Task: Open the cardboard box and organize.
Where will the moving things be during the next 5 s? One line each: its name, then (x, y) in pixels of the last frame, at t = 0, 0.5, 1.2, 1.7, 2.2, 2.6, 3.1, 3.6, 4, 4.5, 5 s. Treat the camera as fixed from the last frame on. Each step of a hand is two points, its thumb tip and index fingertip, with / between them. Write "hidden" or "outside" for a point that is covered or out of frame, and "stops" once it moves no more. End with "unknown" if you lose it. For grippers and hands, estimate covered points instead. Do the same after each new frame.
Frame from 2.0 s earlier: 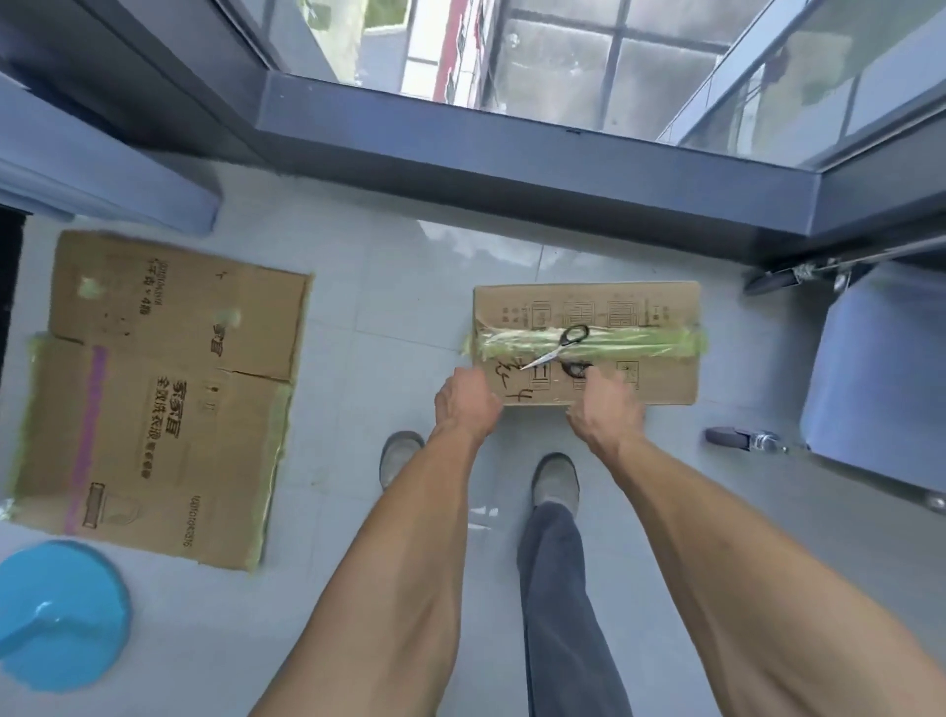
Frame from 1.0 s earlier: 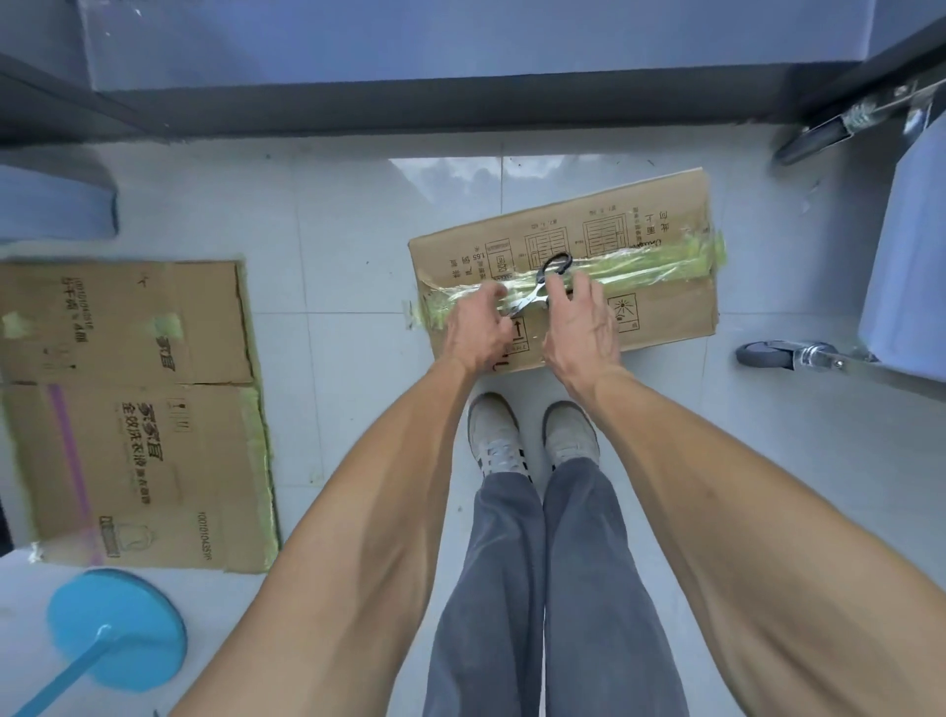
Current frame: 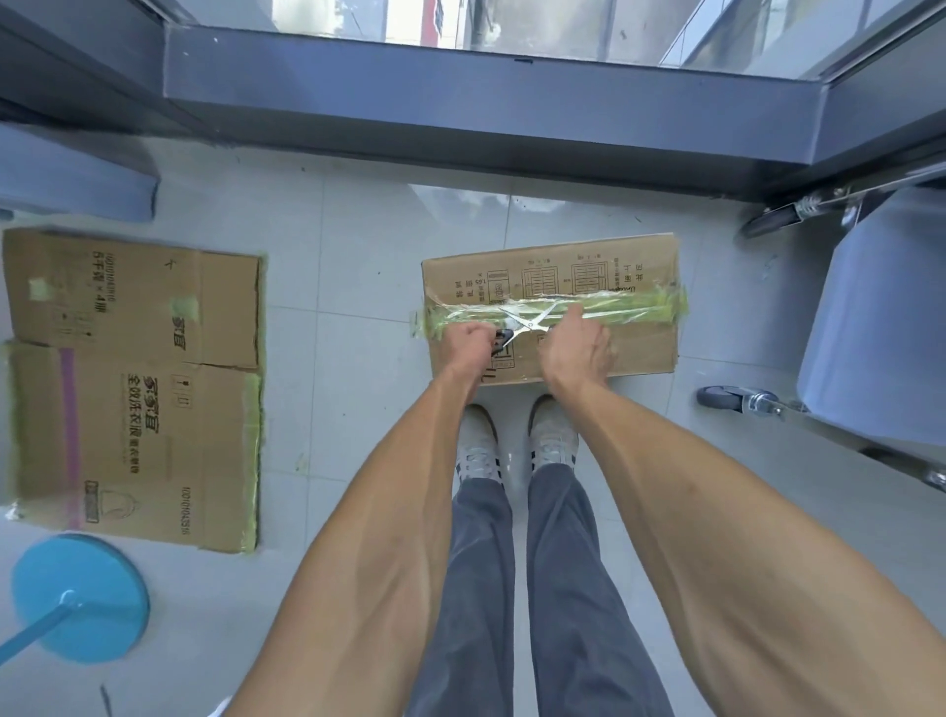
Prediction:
black-handled scissors: (520, 328) (528, 345) (462, 317) (475, 323) (536, 319) (524, 316) (633, 310) (677, 318) (764, 328) (654, 329) (595, 343)
left hand: (490, 337)/(504, 333) (434, 339)/(438, 338) (433, 343)/(427, 325) (439, 333)/(427, 325) (439, 354)/(422, 341) (478, 354)/(430, 328) (507, 358)/(453, 345) (544, 372)/(506, 342) (550, 377)/(508, 341) (611, 373)/(618, 389) (559, 387)/(559, 380)
right hand: (564, 337)/(569, 326) (533, 339)/(519, 345) (456, 315)/(452, 318) (463, 318)/(460, 319) (528, 316)/(525, 316) (528, 313)/(521, 317) (657, 317)/(637, 325) (700, 319)/(676, 321) (786, 348)/(765, 340) (648, 345)/(669, 322) (596, 335)/(677, 315)

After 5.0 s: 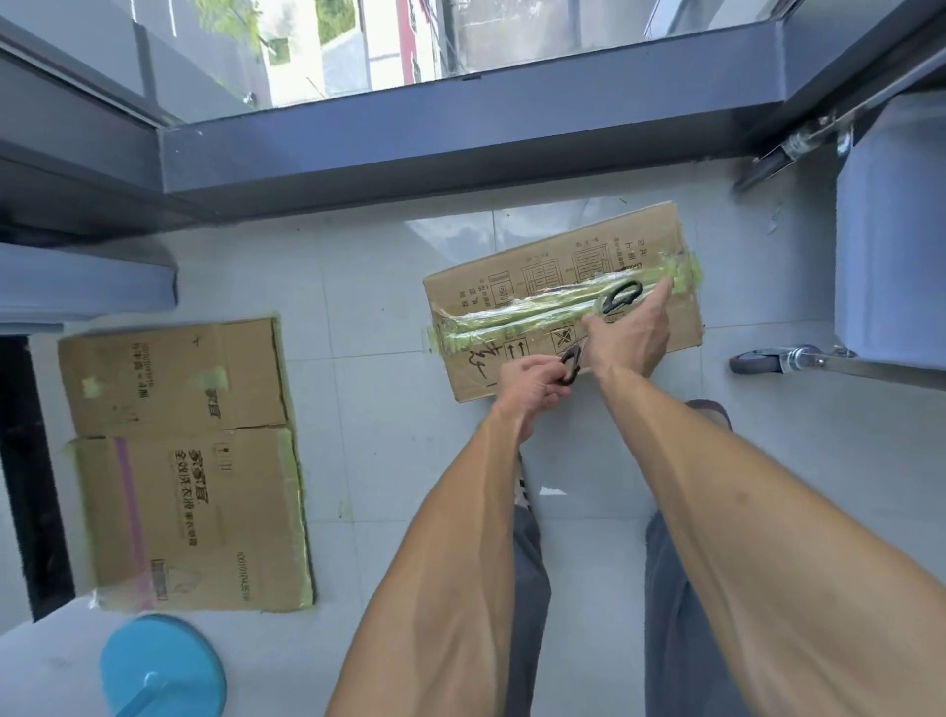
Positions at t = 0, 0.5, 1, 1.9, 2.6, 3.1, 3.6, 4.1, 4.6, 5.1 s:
brown cardboard box with yellow-green tape: (562, 305) (562, 305) (562, 305) (570, 286) (584, 282) (582, 280) (581, 291) stops
black-handled scissors: (594, 325) (585, 331) (620, 335) (710, 297) (710, 300) (709, 275) (718, 307) (701, 319) (699, 318) (741, 310)
left hand: (566, 377)/(565, 370) (556, 370)/(556, 360) (598, 376)/(599, 365) (606, 294)/(598, 236) (612, 289)/(620, 223) (616, 290)/(616, 236) (612, 310)/(608, 274) (592, 269)/(588, 240) (602, 287)/(590, 244) (648, 315)/(627, 292)
right hand: (591, 316)/(671, 278) (629, 340)/(621, 339) (631, 348)/(638, 333) (715, 327)/(716, 311) (716, 326)/(718, 314) (730, 301)/(719, 282) (728, 334)/(729, 320) (712, 345)/(715, 328) (708, 350)/(712, 328) (769, 342)/(759, 316)

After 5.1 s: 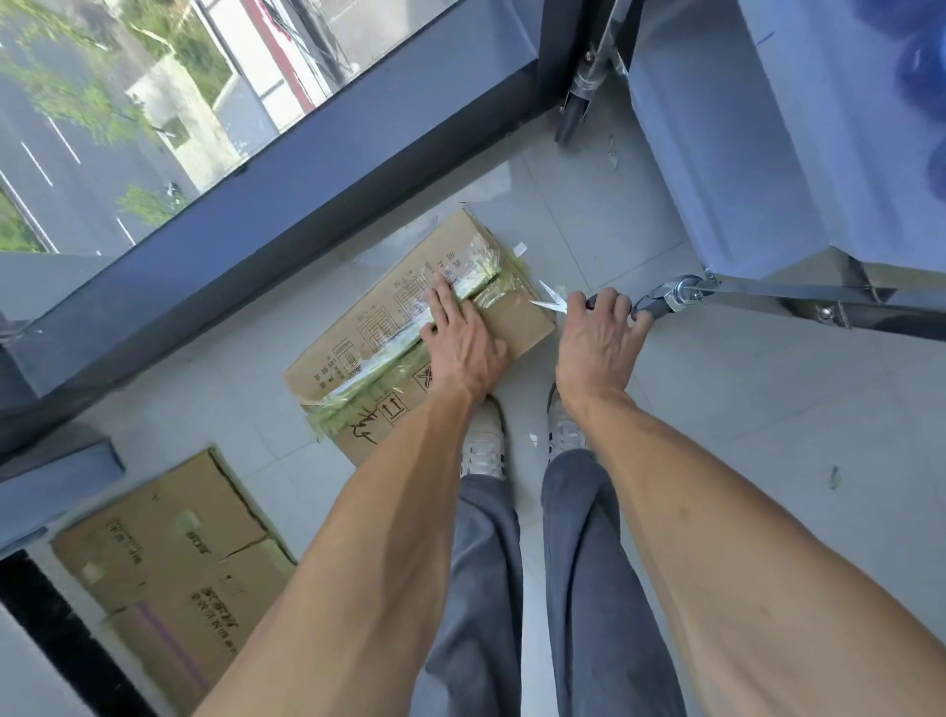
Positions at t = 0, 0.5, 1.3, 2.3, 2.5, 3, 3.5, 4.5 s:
brown cardboard box with yellow-green tape: (420, 340) (430, 341) (427, 335) (412, 353) (427, 349) (440, 359) (449, 403) (469, 446)
black-handled scissors: (565, 306) (575, 314) (552, 310) (503, 336) (474, 381) (427, 457) (515, 495) (550, 496)
left hand: (488, 342)/(465, 323) (483, 341)/(474, 329) (474, 341)/(471, 330) (363, 372)/(359, 350) (326, 389)/(309, 377) (324, 409)/(307, 412) (442, 522)/(442, 536) (483, 476)/(503, 392)
right hand: (601, 329)/(586, 303) (573, 341)/(570, 333) (540, 316)/(545, 321) (502, 349)/(522, 334) (461, 389)/(487, 377) (412, 464)/(440, 455) (505, 514)/(530, 498) (534, 514)/(565, 509)

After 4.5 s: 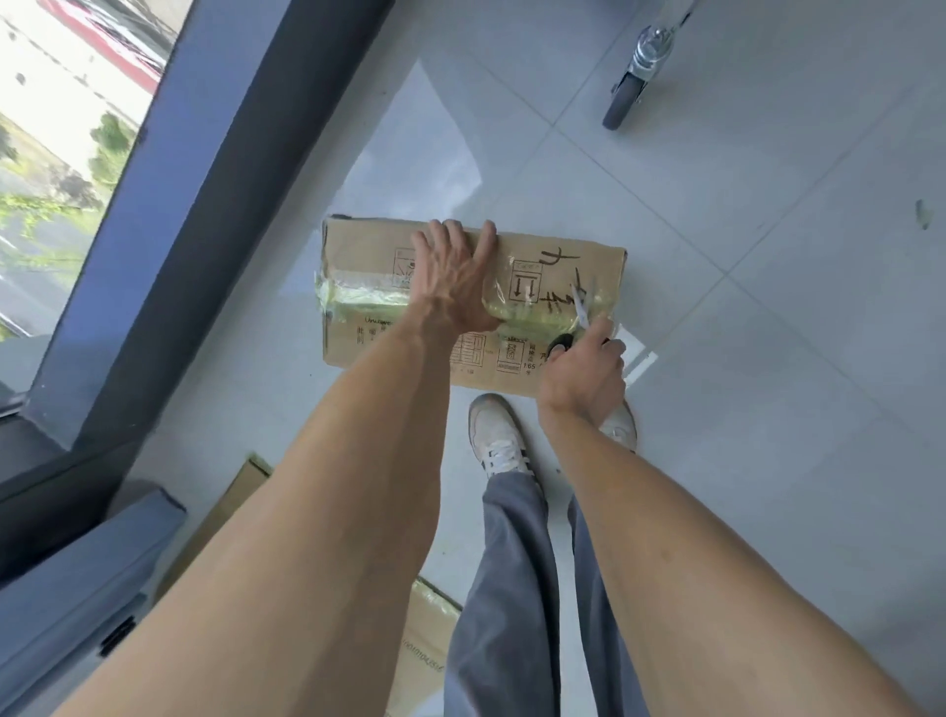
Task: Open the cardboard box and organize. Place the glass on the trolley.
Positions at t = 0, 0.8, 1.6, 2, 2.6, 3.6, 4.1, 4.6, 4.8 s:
brown cardboard box with yellow-green tape: (471, 306) (422, 331) (423, 326) (414, 318) (413, 322) (435, 313) (454, 324) (438, 325) (437, 323)
black-handled scissors: (579, 321) (515, 277) (528, 258) (569, 254) (543, 244) (509, 356) (449, 403) (430, 425) (419, 393)
left hand: (499, 333)/(484, 231) (403, 328)/(360, 306) (379, 316)/(366, 307) (456, 298)/(450, 260) (484, 265)/(472, 273) (365, 423)/(313, 353) (337, 426)/(332, 404) (265, 425)/(259, 418) (277, 431)/(279, 426)
right hand: (568, 348)/(602, 329) (549, 316)/(540, 285) (571, 290)/(550, 259) (611, 284)/(594, 255) (590, 271)/(555, 237) (498, 366)/(528, 358) (438, 413)/(466, 399) (433, 435)/(448, 421) (426, 403)/(441, 397)

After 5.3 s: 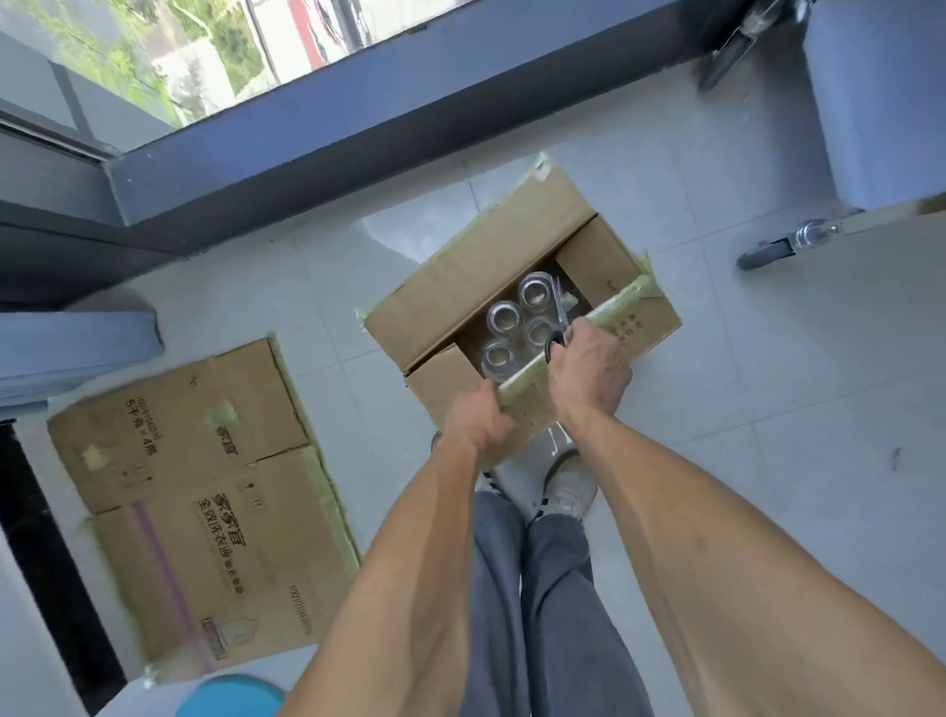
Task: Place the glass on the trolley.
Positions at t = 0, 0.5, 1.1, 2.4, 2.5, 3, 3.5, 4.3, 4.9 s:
brown cardboard box with yellow-green tape: (529, 318) (531, 339) (547, 337) (547, 337) (547, 337) (547, 337) (547, 337) (533, 335) (532, 335)
black-handled scissors: (563, 325) (573, 330) (615, 246) (535, 45) (528, 37) (527, 31) (527, 31) hidden hidden
left hand: (514, 416)/(500, 403) (572, 492)/(562, 483) (576, 232)/(577, 240) (488, 62)/(491, 72) (483, 46)/(484, 65) (481, 81)/(453, 66) (475, 279)/(484, 275) (513, 386)/(522, 395) (522, 403)/(525, 408)
right hand: (560, 337)/(570, 341) (594, 341)/(591, 346) (650, 246)/(650, 255) (569, 52)/(564, 36) (566, 48)/(559, 37) (559, 62)/(558, 28) (574, 240)/(568, 244) (596, 349)/(598, 349) (606, 352)/(606, 351)

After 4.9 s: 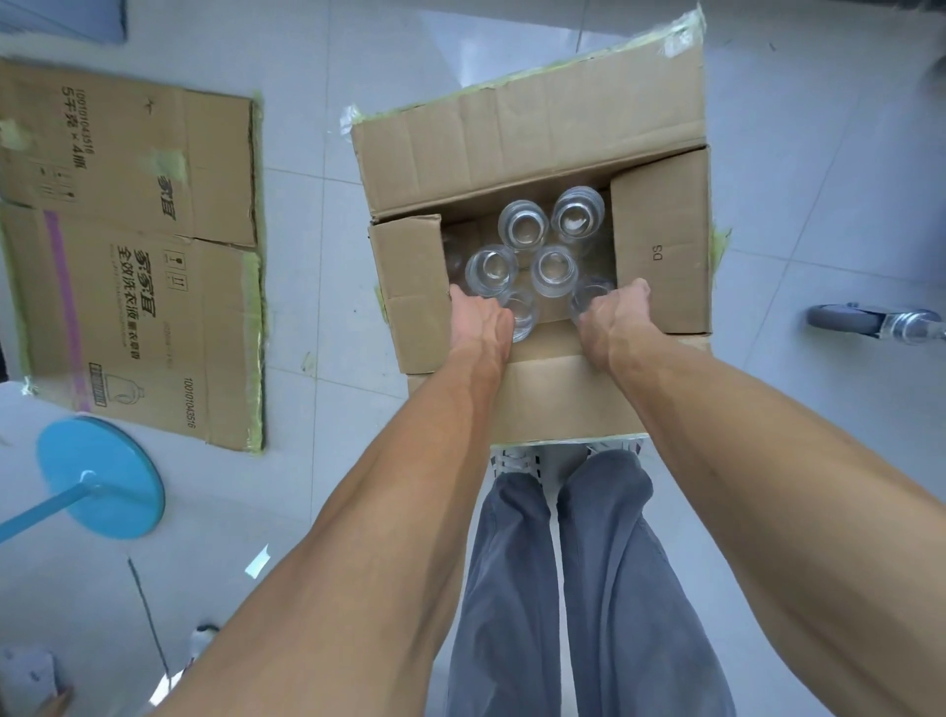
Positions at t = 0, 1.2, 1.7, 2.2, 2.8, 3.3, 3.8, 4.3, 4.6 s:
clear drinking glass: (491, 269) (491, 269) (491, 269) (491, 269) (491, 269) (492, 270) (485, 261) (491, 257) (568, 305)
clear drinking glass: (554, 271) (554, 271) (554, 271) (554, 271) (554, 271) (546, 273) (552, 264) (613, 244) (774, 332)
left hand: (486, 335)/(487, 341) (395, 352)/(362, 328) (400, 333)/(379, 311) (434, 313)/(386, 257) (481, 315)/(464, 259) (499, 289)/(476, 258) (491, 290)/(467, 261) (527, 303)/(483, 252) (640, 382)/(568, 324)
right hand: (607, 331)/(609, 329) (694, 309)/(736, 266) (634, 314)/(695, 276) (599, 322)/(652, 284) (562, 305)/(570, 261) (571, 289)/(566, 251) (537, 294)/(572, 254) (585, 288)/(652, 238) (727, 372)/(833, 340)

